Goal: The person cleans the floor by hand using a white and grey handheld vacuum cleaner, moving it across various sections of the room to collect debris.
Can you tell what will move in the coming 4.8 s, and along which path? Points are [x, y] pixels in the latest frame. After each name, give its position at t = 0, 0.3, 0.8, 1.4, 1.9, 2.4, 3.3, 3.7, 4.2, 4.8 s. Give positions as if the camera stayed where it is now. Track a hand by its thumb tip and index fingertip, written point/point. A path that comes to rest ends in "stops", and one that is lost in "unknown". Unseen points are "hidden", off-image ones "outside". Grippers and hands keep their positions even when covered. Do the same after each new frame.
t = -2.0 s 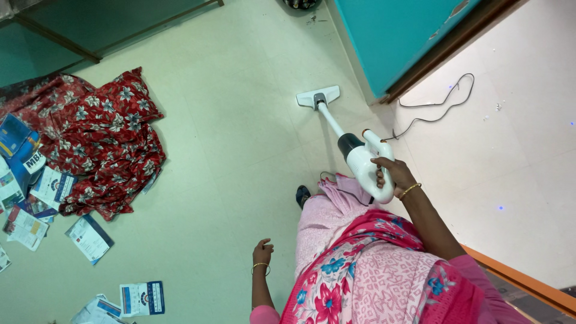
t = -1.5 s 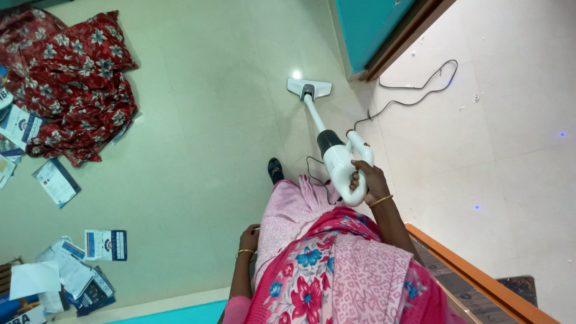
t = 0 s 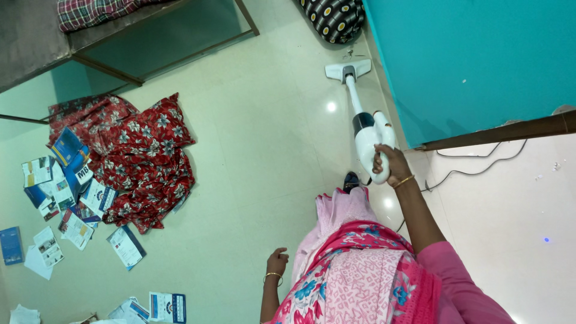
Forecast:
white and grey handheld vacuum cleaner: [364, 125] [359, 94] [317, 80] [286, 133] [245, 185] [193, 211] [245, 241] [283, 212] [319, 183] [329, 190]
left hand: [286, 251]/[288, 245] [275, 220]/[276, 214] [219, 143]/[223, 141] [204, 196]/[210, 194] [170, 189]/[176, 185] [119, 191]/[124, 189] [171, 211]/[176, 207] [210, 188]/[216, 185] [248, 147]/[254, 147] [218, 231]/[222, 226]
right hand: [377, 147]/[377, 150] [388, 108]/[387, 113] [329, 105]/[328, 109] [278, 155]/[281, 159] [237, 207]/[239, 211] [184, 233]/[185, 237] [240, 267]/[241, 269] [274, 247]/[277, 246] [312, 219]/[310, 221] [311, 214]/[314, 216]

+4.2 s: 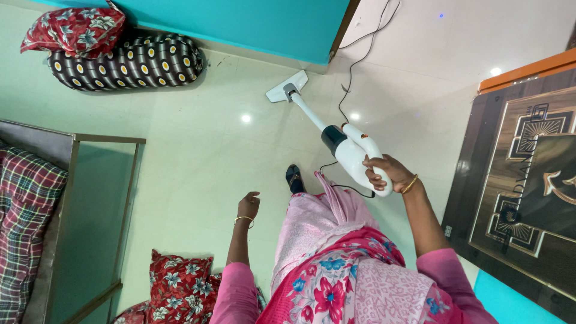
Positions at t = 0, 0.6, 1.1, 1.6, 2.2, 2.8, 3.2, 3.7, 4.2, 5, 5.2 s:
white and grey handheld vacuum cleaner: [336, 140] [345, 137] [347, 172] [387, 212] [430, 187] [397, 148] [357, 103] [302, 43] [283, 67] [393, 152] [411, 185]
left hand: [257, 197]/[259, 192] [323, 269]/[319, 263] [318, 294]/[315, 286] [306, 317]/[303, 309] [375, 282]/[370, 273] [370, 230]/[365, 225] [351, 231]/[344, 227] [455, 180]/[446, 182] [370, 213]/[365, 209] [332, 249]/[330, 243] [323, 266]/[321, 259]
right hand: [367, 164]/[367, 167] [358, 166]/[360, 165] [371, 186]/[372, 185] [411, 229]/[412, 227] [460, 202]/[458, 200] [426, 160]/[426, 160] [385, 119]/[386, 120] [329, 47]/[330, 47] [316, 67]/[321, 68] [429, 175]/[428, 175] [450, 216]/[446, 214]

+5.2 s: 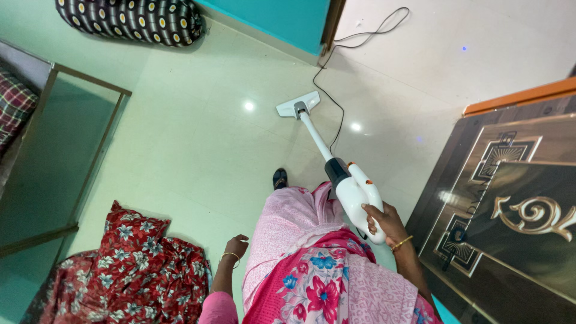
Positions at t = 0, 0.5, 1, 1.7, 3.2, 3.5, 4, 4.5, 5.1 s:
white and grey handheld vacuum cleaner: [337, 172] [293, 210] [288, 195] [299, 125] [241, 301] [216, 278] [170, 239] [159, 202] [185, 192]
left hand: [249, 240]/[250, 235] [207, 243]/[211, 237] [184, 249]/[188, 241] [166, 172]/[175, 169] [146, 221]/[154, 215] [141, 228]/[150, 224] [118, 214]/[126, 211] [97, 215]/[110, 207] [147, 221]/[156, 205]
right hand: [363, 207]/[364, 207] [308, 246]/[310, 251] [296, 219]/[296, 224] [290, 155]/[290, 160] [208, 300]/[210, 302] [187, 289]/[191, 286] [145, 253]/[148, 255] [150, 216]/[154, 219] [172, 200]/[183, 199]

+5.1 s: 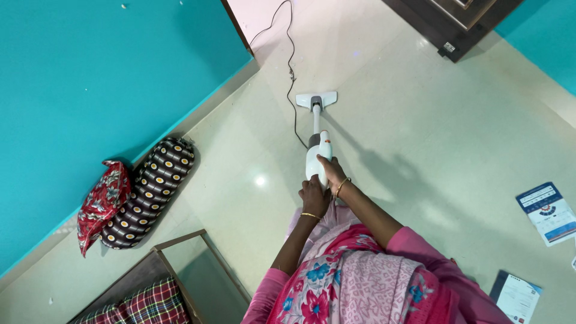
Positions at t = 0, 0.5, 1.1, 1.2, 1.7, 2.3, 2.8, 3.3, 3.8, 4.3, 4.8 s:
white and grey handheld vacuum cleaner: [318, 145] [299, 115] [315, 69] [322, 57] [340, 20] outside outside outside outside outside outside
left hand: [328, 193]/[317, 179] [304, 166]/[296, 153] [325, 107]/[313, 98] [333, 94]/[320, 89] [354, 59]/[346, 51] [372, 5]/[367, 9] outside outside outside outside outside
right hand: [320, 156]/[323, 159] [300, 136]/[304, 140] [311, 91]/[312, 96] [319, 80]/[320, 84] [347, 42]/[358, 26] outside outside outside outside outside outside

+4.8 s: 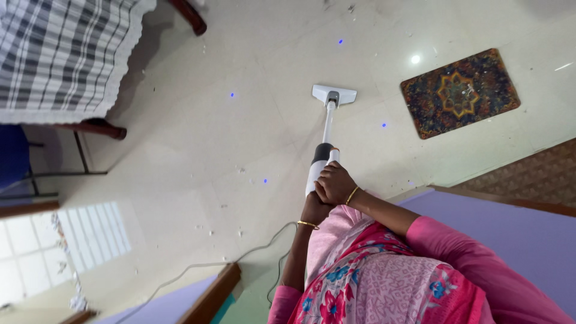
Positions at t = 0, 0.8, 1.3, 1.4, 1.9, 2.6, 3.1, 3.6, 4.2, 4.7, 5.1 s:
white and grey handheld vacuum cleaner: [324, 156] [411, 54] outside outside outside outside outside outside outside outside outside
left hand: [334, 201]/[329, 198] [404, 103]/[398, 105] [449, 40]/[442, 41] [458, 26]/[450, 28] outside outside outside outside outside outside outside
right hand: [316, 185]/[324, 187] [399, 72]/[406, 77] [444, 9]/[448, 13] outside outside outside outside outside outside outside outside

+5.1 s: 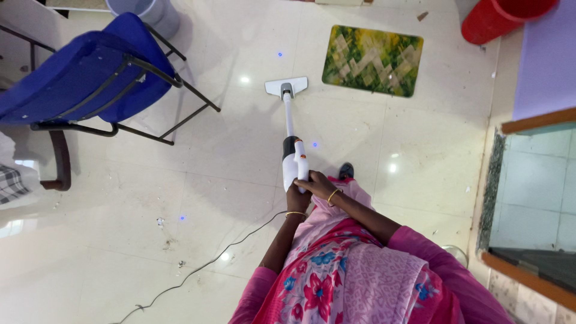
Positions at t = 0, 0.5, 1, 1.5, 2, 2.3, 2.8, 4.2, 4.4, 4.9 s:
white and grey handheld vacuum cleaner: [292, 149] [300, 101] [278, 30] outside outside [277, 1] [287, 41] [315, 209] [306, 233] [245, 270]
left hand: [312, 187]/[306, 185] [316, 134]/[311, 133] [306, 57]/[300, 56] [287, 13]/[278, 15] [304, 8]/[297, 16] [310, 9]/[302, 18] [334, 38]/[321, 48] [339, 193]/[338, 203] [328, 212]/[329, 220] [265, 244]/[264, 263]
right hand: [297, 184]/[301, 184] [303, 130]/[308, 132] [291, 52]/[295, 58] [272, 11]/[277, 19] [289, 3]/[293, 11] [298, 14]/[299, 22] [322, 49]/[318, 55] [342, 211]/[344, 208] [331, 229]/[334, 226] [261, 261]/[266, 261]

